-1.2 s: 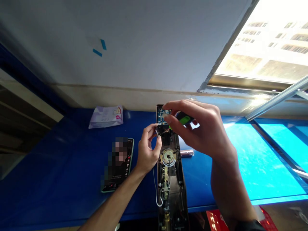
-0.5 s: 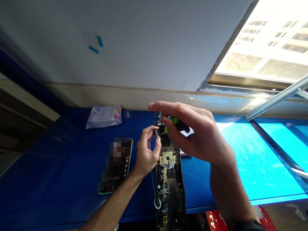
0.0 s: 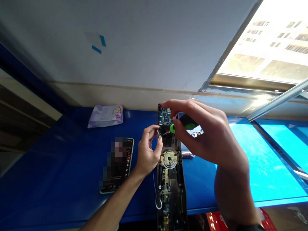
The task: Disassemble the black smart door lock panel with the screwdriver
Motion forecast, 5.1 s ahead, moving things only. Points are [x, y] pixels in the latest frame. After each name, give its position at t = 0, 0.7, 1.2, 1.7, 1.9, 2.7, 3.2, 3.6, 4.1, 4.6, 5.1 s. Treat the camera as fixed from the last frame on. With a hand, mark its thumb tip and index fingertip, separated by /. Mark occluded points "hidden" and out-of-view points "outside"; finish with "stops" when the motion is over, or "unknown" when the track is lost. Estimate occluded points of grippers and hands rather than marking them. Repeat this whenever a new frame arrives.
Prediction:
green and black screwdriver: [181, 123] [185, 123] [187, 121] [185, 123] [184, 122] [185, 124] [186, 123] [186, 124] [187, 122] stops
right hand: [175, 124]/[162, 110] [171, 124]/[169, 117] [168, 122]/[176, 120] [173, 123]/[172, 118] [179, 127]/[166, 110] [179, 126]/[166, 113] [181, 127]/[167, 107] [180, 125]/[167, 110] [182, 126]/[168, 107] stops

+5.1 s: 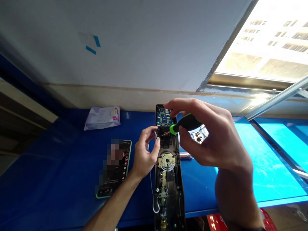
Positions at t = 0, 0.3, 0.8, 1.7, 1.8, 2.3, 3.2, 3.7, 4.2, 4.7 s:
green and black screwdriver: [182, 124] [183, 125] [184, 124] [185, 119] [189, 117] [219, 111] [239, 123] [242, 122] [234, 122] [202, 143]
left hand: [160, 139]/[157, 128] [160, 138]/[157, 129] [159, 139]/[158, 129] [159, 141]/[158, 130] [160, 141]/[160, 131] [161, 139]/[165, 138] [189, 132]/[191, 137] [189, 139]/[190, 143] [192, 143]/[197, 137] [180, 149]/[181, 126]
right hand: [178, 129]/[164, 110] [177, 126]/[166, 117] [180, 127]/[166, 112] [185, 123]/[172, 106] [188, 121]/[178, 104] [211, 113]/[213, 97] [235, 121]/[225, 111] [239, 122]/[230, 111] [230, 122]/[225, 114] [199, 145]/[201, 145]

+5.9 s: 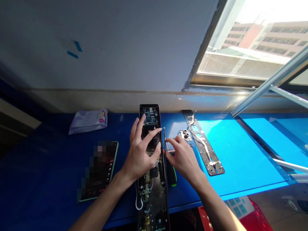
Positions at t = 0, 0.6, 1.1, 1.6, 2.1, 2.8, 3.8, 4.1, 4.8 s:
small black plastic bracket: [149, 131] [149, 131] [149, 131] [149, 131] [149, 131] [149, 132] [155, 137] [189, 137] [194, 154]
left hand: [157, 144]/[161, 130] [153, 135]/[155, 123] [141, 133]/[140, 119] [143, 134]/[142, 121] [141, 133]/[142, 122] [144, 135]/[144, 123] [143, 135]/[146, 124] [180, 145]/[186, 139] [187, 157]/[183, 158]
right hand: [166, 149]/[165, 143] [166, 135]/[160, 134] [158, 115]/[148, 116] [166, 116]/[155, 114] [158, 127]/[150, 129] [155, 136]/[154, 140] [163, 138]/[162, 141] [195, 137]/[195, 139] [189, 150]/[188, 146]

